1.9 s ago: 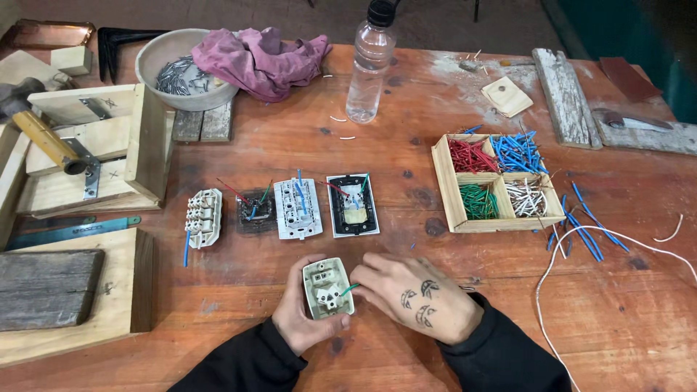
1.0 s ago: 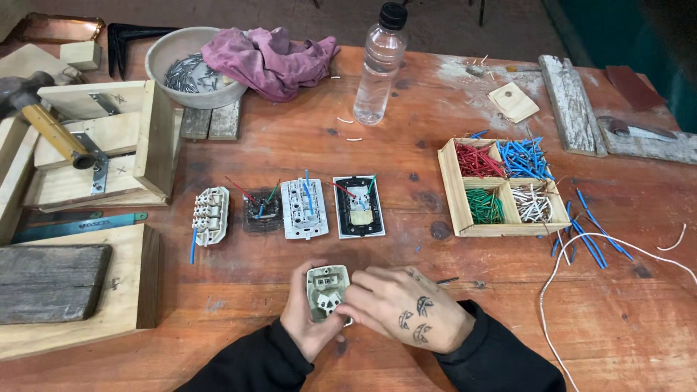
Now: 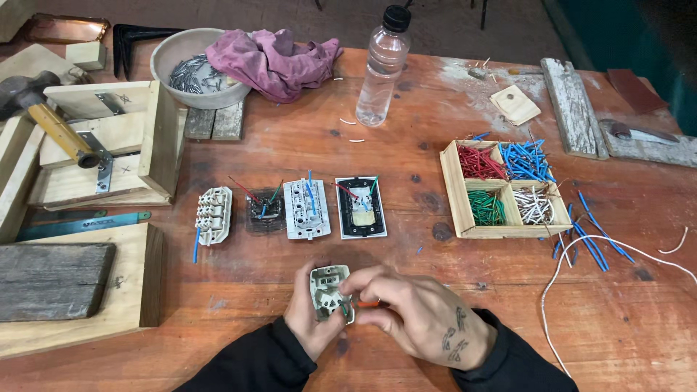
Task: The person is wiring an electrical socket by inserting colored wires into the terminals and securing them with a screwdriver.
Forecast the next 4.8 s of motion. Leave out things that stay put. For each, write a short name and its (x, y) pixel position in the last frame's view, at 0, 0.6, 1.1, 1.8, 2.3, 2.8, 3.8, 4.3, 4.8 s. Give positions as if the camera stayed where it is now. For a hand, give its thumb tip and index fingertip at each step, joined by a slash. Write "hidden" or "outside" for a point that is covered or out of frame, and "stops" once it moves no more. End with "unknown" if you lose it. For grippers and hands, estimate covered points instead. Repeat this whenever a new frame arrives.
cream socket box: (331, 293) (326, 288) (328, 290) (327, 289) (331, 293) (327, 292) (333, 295) (345, 291) (353, 286)
orange-handled screwdriver: (365, 304) (365, 301) (365, 298) hidden hidden hidden (369, 301) (391, 296) hidden
left hand: (346, 309)/(328, 265) (344, 304)/(320, 264) (350, 308)/(319, 262) (340, 304)/(321, 263) (333, 298)/(322, 263) (331, 307)/(322, 263) (345, 314)/(330, 267) (355, 309)/(339, 265) (362, 301)/(350, 263)
right hand: (360, 317)/(371, 303) (366, 331)/(331, 303) (379, 319)/(339, 315) (366, 311)/(348, 295) (305, 387)/(318, 362) unknown

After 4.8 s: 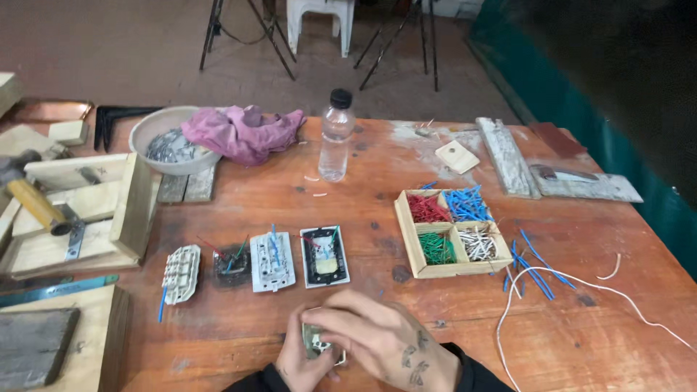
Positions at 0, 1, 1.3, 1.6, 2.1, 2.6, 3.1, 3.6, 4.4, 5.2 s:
orange-handled screwdriver: hidden hidden hidden (343, 335) (347, 332) (351, 330) (355, 327) (350, 326) (347, 336) (355, 335)
right hand: (330, 335)/(306, 315) (346, 352)/(325, 322) (371, 351)/(328, 337) (329, 361)/(347, 335) (355, 359)/(335, 340) (349, 348)/(331, 335) (340, 344)/(344, 316) (339, 338)/(361, 319) (347, 347)/(331, 330) (351, 348)/(332, 336)

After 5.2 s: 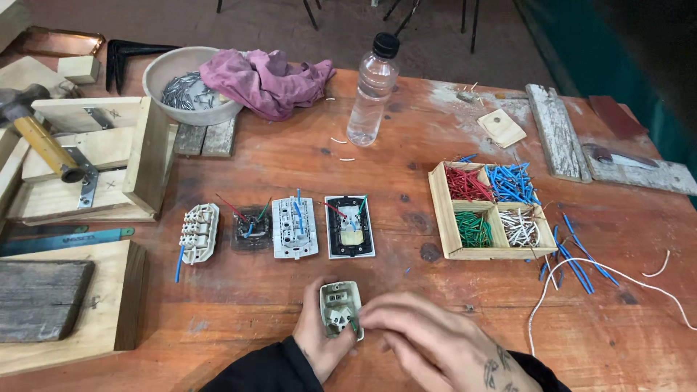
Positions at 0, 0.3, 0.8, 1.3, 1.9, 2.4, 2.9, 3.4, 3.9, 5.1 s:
orange-handled screwdriver: (387, 320) (389, 319) (375, 303) (372, 317) (370, 313) (379, 311) (390, 306) (394, 287) (416, 291) (384, 315)
left hand: (351, 326)/(336, 282) (352, 326)/(339, 282) (353, 324)/(338, 281) (353, 326)/(336, 280) (355, 325)/(338, 281) (352, 326)/(337, 282) (366, 341)/(341, 275) (369, 345)/(348, 277) stops
right hand: (385, 337)/(365, 322) (364, 324)/(397, 302) (391, 313)/(384, 286) (386, 343)/(369, 326) (385, 333)/(370, 307) (371, 336)/(374, 293) (376, 320)/(400, 299) (408, 296)/(386, 266) (410, 305)/(417, 268) (404, 334)/(394, 307)

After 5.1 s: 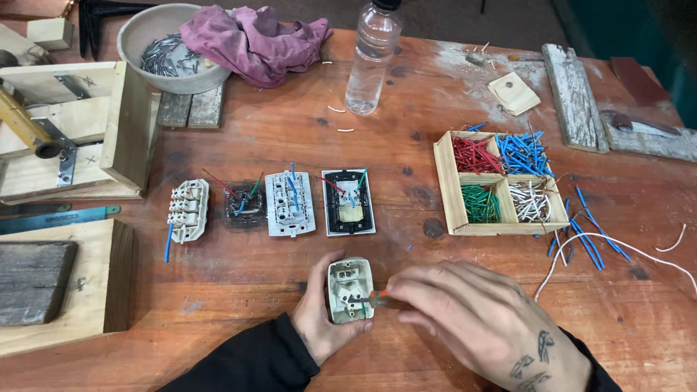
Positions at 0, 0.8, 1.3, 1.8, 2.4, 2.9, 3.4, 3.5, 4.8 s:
orange-handled screwdriver: (381, 297) (365, 303) hidden hidden hidden hidden hidden hidden hidden
left hand: (372, 324)/(344, 256) (372, 322)/(339, 254) (359, 304)/(333, 256) (371, 316)/(333, 256) (371, 316)/(335, 256) (370, 317)/(335, 256) (364, 313)/(336, 257) (364, 315)/(336, 257) (374, 320)/(334, 257)
right hand: (402, 318)/(392, 290) (389, 325)/(370, 306) (386, 329)/(357, 306) (363, 317)/(370, 307) (382, 324)/(360, 306) (375, 319)/(354, 303) (375, 329)/(349, 317) (376, 340)/(359, 327) (404, 326)/(356, 289)

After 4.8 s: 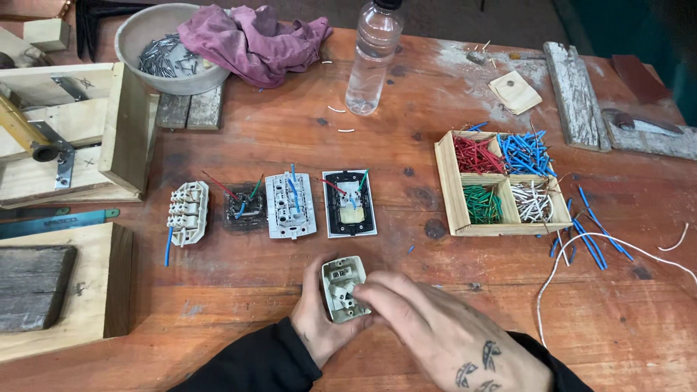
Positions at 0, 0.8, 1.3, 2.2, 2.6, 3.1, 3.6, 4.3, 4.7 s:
cream socket box: (345, 289) (345, 289) (352, 294) (353, 294) stops
orange-handled screwdriver: hidden (357, 291) (453, 267) (419, 228) (421, 240) stops
left hand: (376, 321)/(335, 258) (368, 317)/(334, 259) (376, 328)/(342, 261) (371, 334)/(338, 264) (372, 333)/(344, 259) stops
right hand: (407, 329)/(359, 292) (345, 315)/(352, 283) (456, 284)/(449, 257) (440, 276)/(431, 263) (476, 161)/(490, 150) (469, 150)/(470, 151) (503, 134)/(498, 129) (470, 140)/(469, 139) (513, 114)/(502, 117)

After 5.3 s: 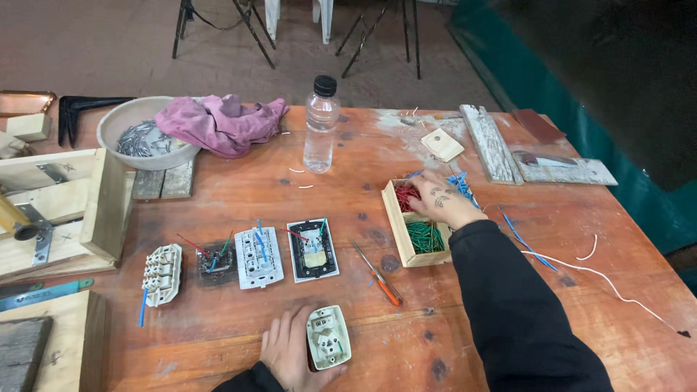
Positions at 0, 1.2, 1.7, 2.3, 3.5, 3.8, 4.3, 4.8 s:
short red wire: hidden (391, 170) (375, 200) stops
short red wire: hidden hidden hidden (414, 191) (344, 221) stops
right hand: (411, 198)/(410, 188) (397, 159)/(396, 156) (418, 189)/(413, 180) (421, 191)/(420, 192) (425, 191)/(421, 186) (411, 196)/(410, 186) (411, 200)/(409, 193) (407, 217)/(404, 199)

